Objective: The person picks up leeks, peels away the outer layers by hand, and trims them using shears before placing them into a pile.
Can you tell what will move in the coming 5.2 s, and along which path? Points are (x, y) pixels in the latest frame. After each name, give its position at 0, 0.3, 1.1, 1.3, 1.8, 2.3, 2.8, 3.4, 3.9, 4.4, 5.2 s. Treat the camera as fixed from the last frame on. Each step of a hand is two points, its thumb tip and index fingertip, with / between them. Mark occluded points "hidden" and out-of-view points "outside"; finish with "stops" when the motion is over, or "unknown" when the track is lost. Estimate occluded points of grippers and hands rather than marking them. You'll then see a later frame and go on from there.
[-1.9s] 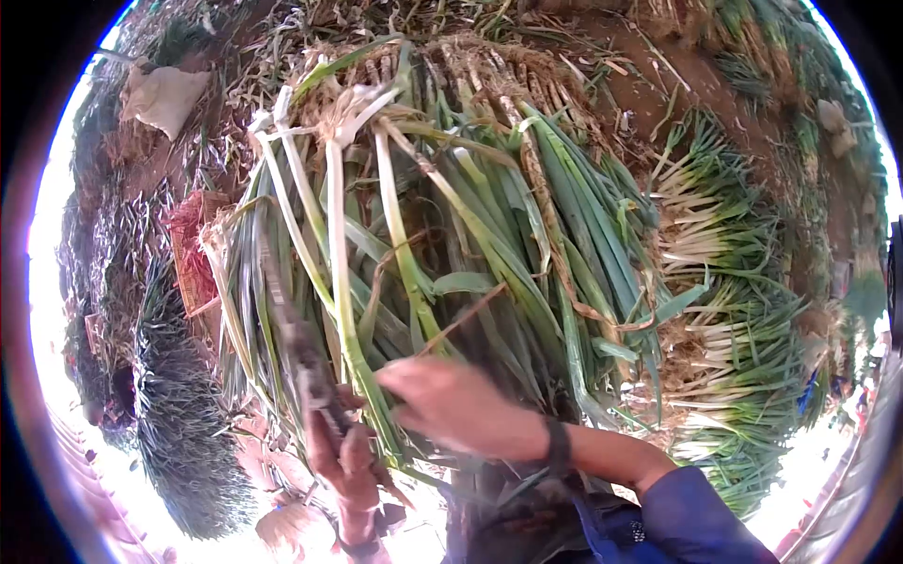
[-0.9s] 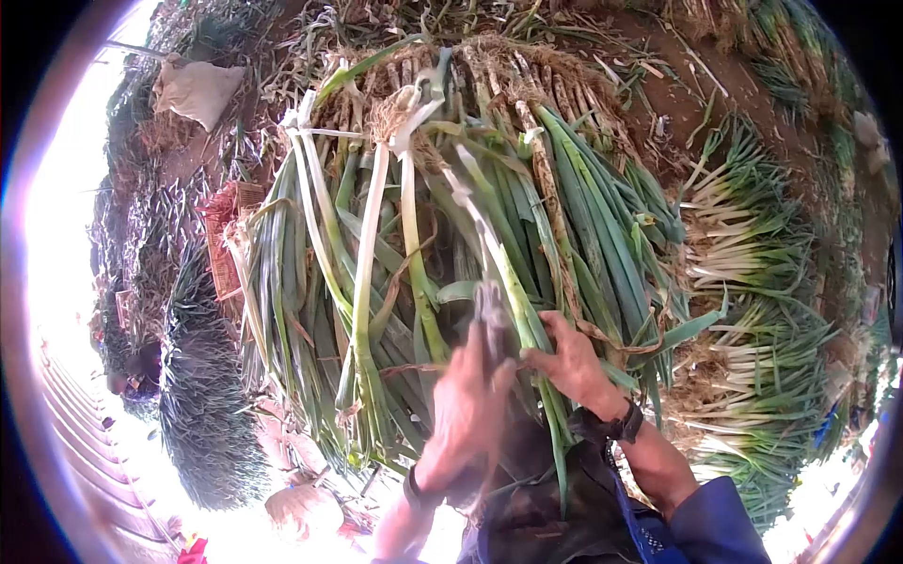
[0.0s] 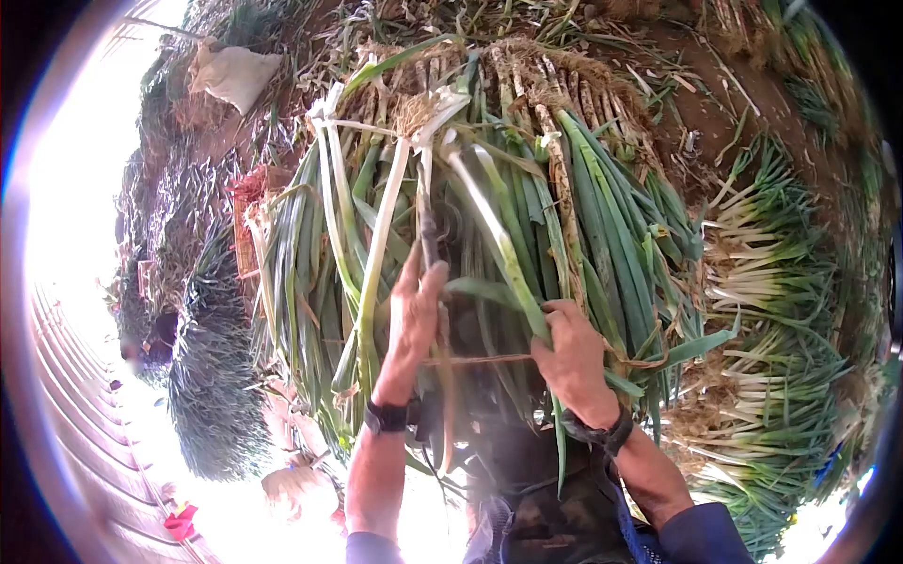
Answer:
metal trimming tool with long tip: (427, 240) (439, 235) (413, 289) (296, 367) (257, 505) (332, 453) (481, 422) (521, 410) (552, 404) (555, 367) (539, 283)
slender leek: (515, 275) (547, 307) (748, 349) (380, 316) (259, 341) (262, 316) (262, 316) hidden hidden hidden hidden
thick leek: (567, 226) (567, 226) hidden hidden hidden hidden (575, 248) (565, 308) (548, 307) (546, 312) (569, 323)
broken pale leek shoot: (494, 176) (560, 272) (792, 338) (484, 198) (259, 321) (403, 183) (645, 58) hidden hidden hidden hidden
left hand: (443, 265)/(422, 241) (451, 257)/(430, 231) (392, 344)/(412, 298) (298, 416)/(317, 387) (271, 519)/(276, 508) (346, 504)/(345, 467) (472, 494)/(461, 427) (532, 486)/(510, 428) (562, 460)/(537, 409) (565, 419)/(541, 371) (549, 330)/(531, 297)
right hand: (540, 337)/(542, 318) (574, 366)/(574, 345) (732, 410)/(736, 369) (395, 385)/(411, 325) (249, 363)/(258, 362) (336, 258)/(385, 264) (590, 285)/(594, 268) (587, 377)/(580, 342) (568, 373)/(571, 325) (568, 389)/(582, 368) (582, 393)/(600, 373)

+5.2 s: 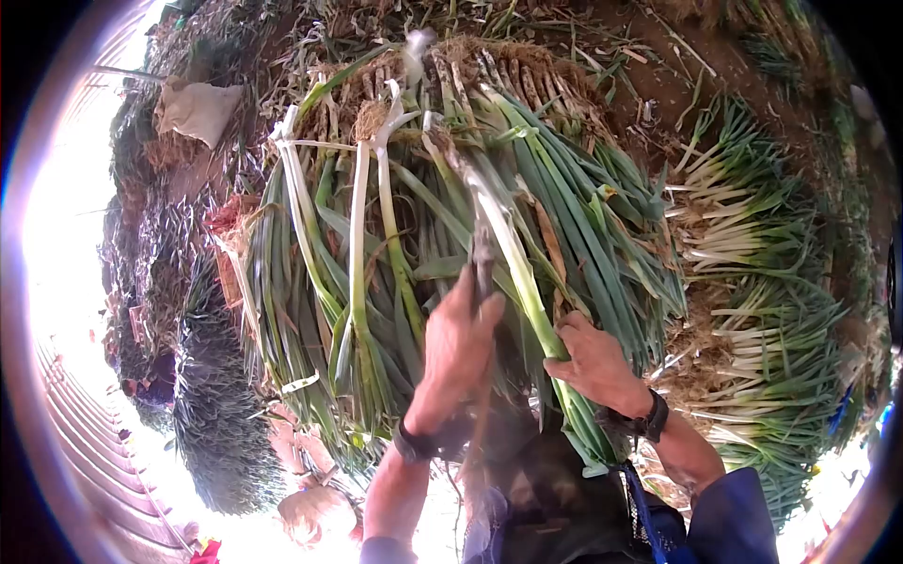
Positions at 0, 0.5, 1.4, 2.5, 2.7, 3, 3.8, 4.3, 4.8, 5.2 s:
metal trimming tool with long tip: (483, 257) (443, 266) (379, 278) (386, 294) (382, 298) (385, 305) (462, 325) (535, 364) (516, 239) (485, 294)
thick leek: (529, 296) (495, 286) (308, 273) stops
long thin leek: hidden hidden hidden (452, 142) (452, 142) (452, 142) (499, 207) (535, 247) (547, 243) (546, 192)
long green leek leaf: hidden hidden (454, 140) (374, 152) (366, 114) (320, 179) (401, 197) stops
left hand: (497, 298)/(479, 271) (440, 310)/(436, 273) (392, 313)/(375, 280) (401, 343)/(377, 302) (398, 348)/(375, 309) (399, 350)/(374, 312) (473, 399)/(444, 337) (542, 427)/(512, 373) (531, 281)/(508, 253) (507, 359)/(475, 309)
right hand: (549, 360)/(564, 339) (486, 368)/(495, 336) (480, 192)/(496, 160) (412, 178)/(431, 181) (366, 187)/(368, 163) (366, 203)/(375, 190) (531, 248)/(535, 218) (559, 305)/(564, 281) (568, 308)/(571, 289) (543, 223)/(554, 222)

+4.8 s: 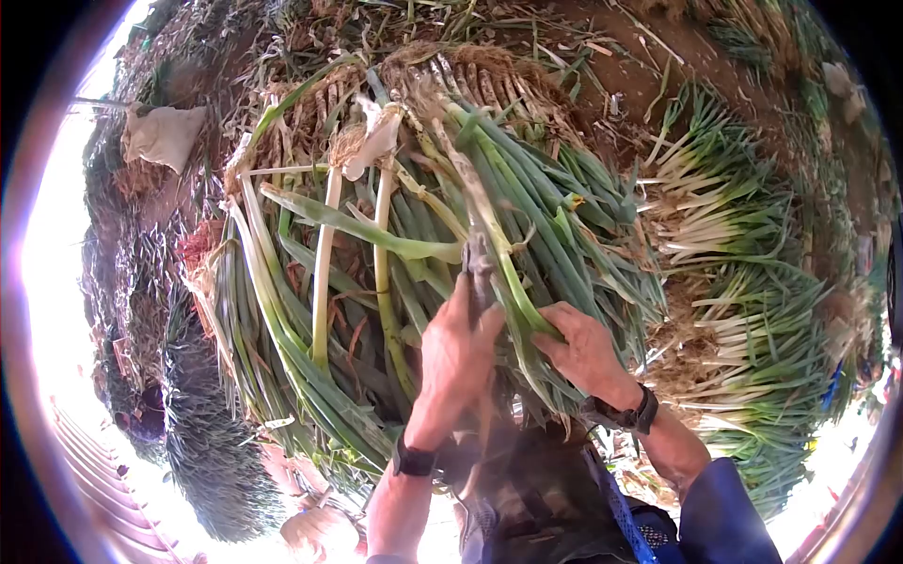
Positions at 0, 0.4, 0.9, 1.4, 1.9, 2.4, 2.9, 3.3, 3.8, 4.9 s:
metal trimming tool with long tip: (477, 268) (448, 330) (414, 367) (457, 291) (485, 220) (441, 189) (348, 206) (487, 403) (466, 272) (218, 466)
long thin leek: (508, 275) (505, 218) (626, 104) (597, 172) (714, 218) (682, 276) (606, 276) (511, 307) (517, 320) (234, 416)
pair of leeks with tangled roots: (353, 258) (353, 258) (353, 258) (353, 258) (353, 258) (391, 271) (316, 226) (347, 237) stops
left hand: (495, 313)/(470, 282) (476, 397)/(440, 345) (443, 419)/(403, 371) (481, 362)/(451, 309) (504, 261)/(469, 218) (465, 222)/(427, 186) (355, 250)/(354, 226) (489, 470)/(463, 415) (488, 318)/(454, 286) (249, 499)/(243, 469)
right hand: (538, 333)/(540, 312) (506, 245)/(519, 239) (637, 120)/(620, 136) (615, 175)/(589, 174) (711, 236)/(686, 215) (687, 292)/(661, 279) (601, 318)/(586, 298) (507, 346)/(501, 312) (526, 370)/(520, 325) (255, 452)/(245, 403)

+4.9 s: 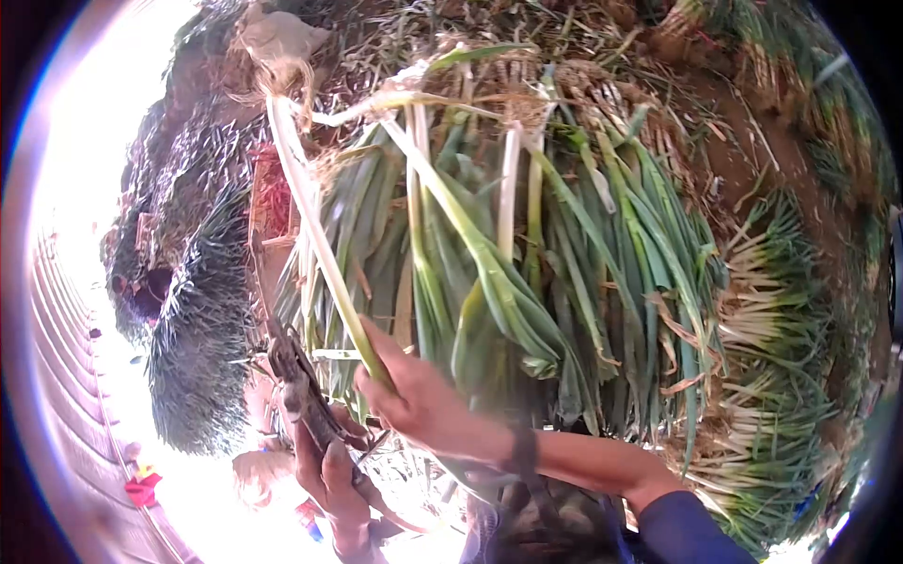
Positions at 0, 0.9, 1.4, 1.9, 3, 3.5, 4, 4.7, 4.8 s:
metal trimming tool with long tip: (296, 381) (608, 327) (651, 354) (659, 270) (596, 283) (576, 273) (660, 301) (660, 259) (659, 239)
long thin leek: (353, 324) (349, 291) stops
leafy leek: hidden (616, 193) (643, 266) (640, 302) (606, 230) (495, 221) stops
thick leafy leek: hidden hidden hidden hidden hidden (657, 168) (661, 205) (671, 277) (671, 283)
left hand: (334, 437)/(328, 395) (603, 397)/(581, 341) (650, 412)/(635, 363) (671, 303)/(651, 285) (603, 366)/(589, 321) (593, 354)/(564, 293) (662, 358)/(634, 308) (672, 290)/(650, 275) (669, 266)/(647, 254)
right hand: (363, 378)/(368, 315) (634, 230)/(642, 195) (661, 366)/(677, 303) (663, 399)/(689, 343) (676, 374)/(673, 294) (643, 187)/(664, 168) (666, 259)/(678, 212) (669, 370)/(688, 322) (669, 385)/(690, 337)

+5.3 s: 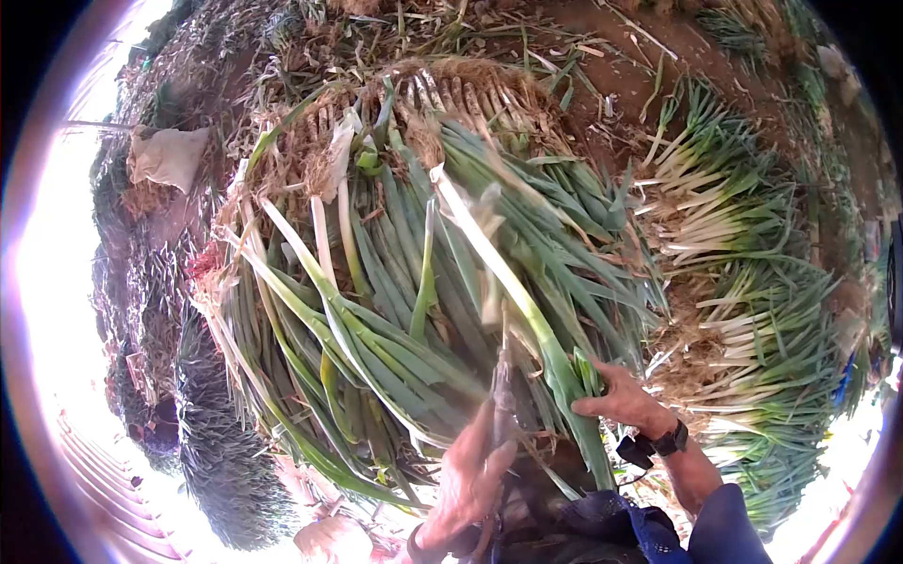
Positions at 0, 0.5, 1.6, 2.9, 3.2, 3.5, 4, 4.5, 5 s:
metal trimming tool with long tip: (502, 388) (273, 396) (432, 328) (444, 265) (421, 323) (232, 359) (353, 302) (363, 293) (380, 295)
thick leafy leek: (529, 310) (351, 301) (289, 303) stops
curved leek: hidden hidden (492, 212) (510, 315) (470, 302) (293, 308) (414, 320) stops
broad-leaved leek: hidden hidden hidden hidden hidden hidden (434, 142) (447, 148) (454, 204)
left hand: (506, 439)/(490, 385) (330, 457)/(324, 419) (443, 393)/(421, 348) (454, 303)/(445, 290) (402, 353)/(406, 322) (271, 415)/(281, 374) (365, 344)/(355, 307) (369, 338)/(358, 305) (386, 349)/(378, 310)
right hand: (572, 407)/(567, 357) (412, 440)/(394, 360) (503, 262)/(510, 211) (562, 402)/(550, 349) (522, 421)/(514, 350) (366, 420)/(354, 362) (460, 166)/(460, 162) (459, 171)/(476, 148) (490, 279)/(498, 231)

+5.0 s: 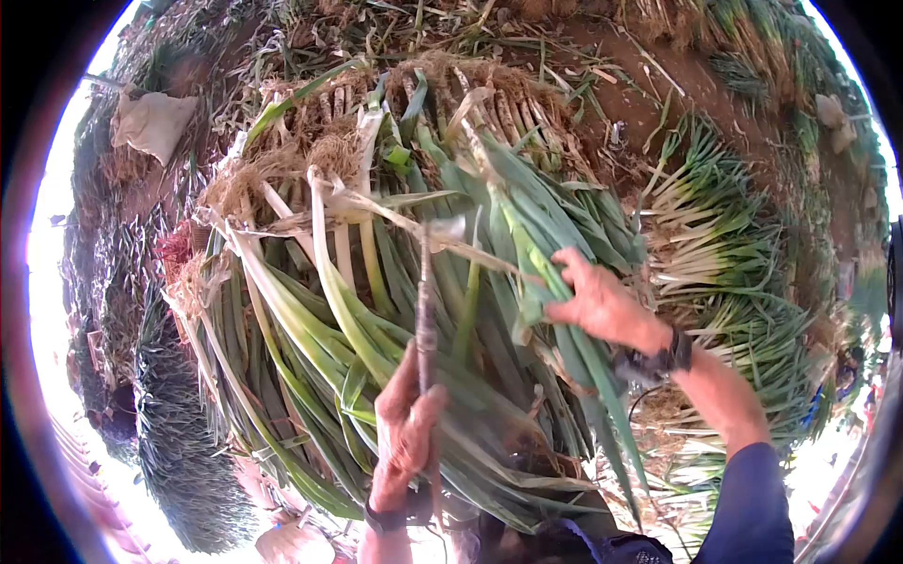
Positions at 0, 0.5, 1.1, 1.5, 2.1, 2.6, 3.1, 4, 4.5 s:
metal trimming tool with long tip: (426, 321) (539, 414) (546, 385) (555, 414) (527, 327) (553, 448) (577, 456) (573, 405) (549, 256)
broad-leaved leek: (515, 226) (538, 290) (549, 310) (546, 305) (550, 298) (568, 287) (589, 323) (586, 316) (583, 300)
left hand: (438, 387)/(417, 337) (548, 475)/(517, 426) (555, 436)/(537, 394) (568, 468)/(543, 430) (539, 365)/(517, 335) (554, 509)/(535, 464) (584, 512)/(559, 461) (581, 460)/(558, 419) (550, 299)/(533, 282)
right hand: (545, 311)/(552, 259) (553, 433)/(569, 378) (560, 463)/(574, 410) (561, 460)/(571, 405) (564, 402)/(581, 358) (587, 367)/(588, 315) (616, 409)/(596, 371) (592, 403)/(596, 342) (583, 395)/(578, 343)

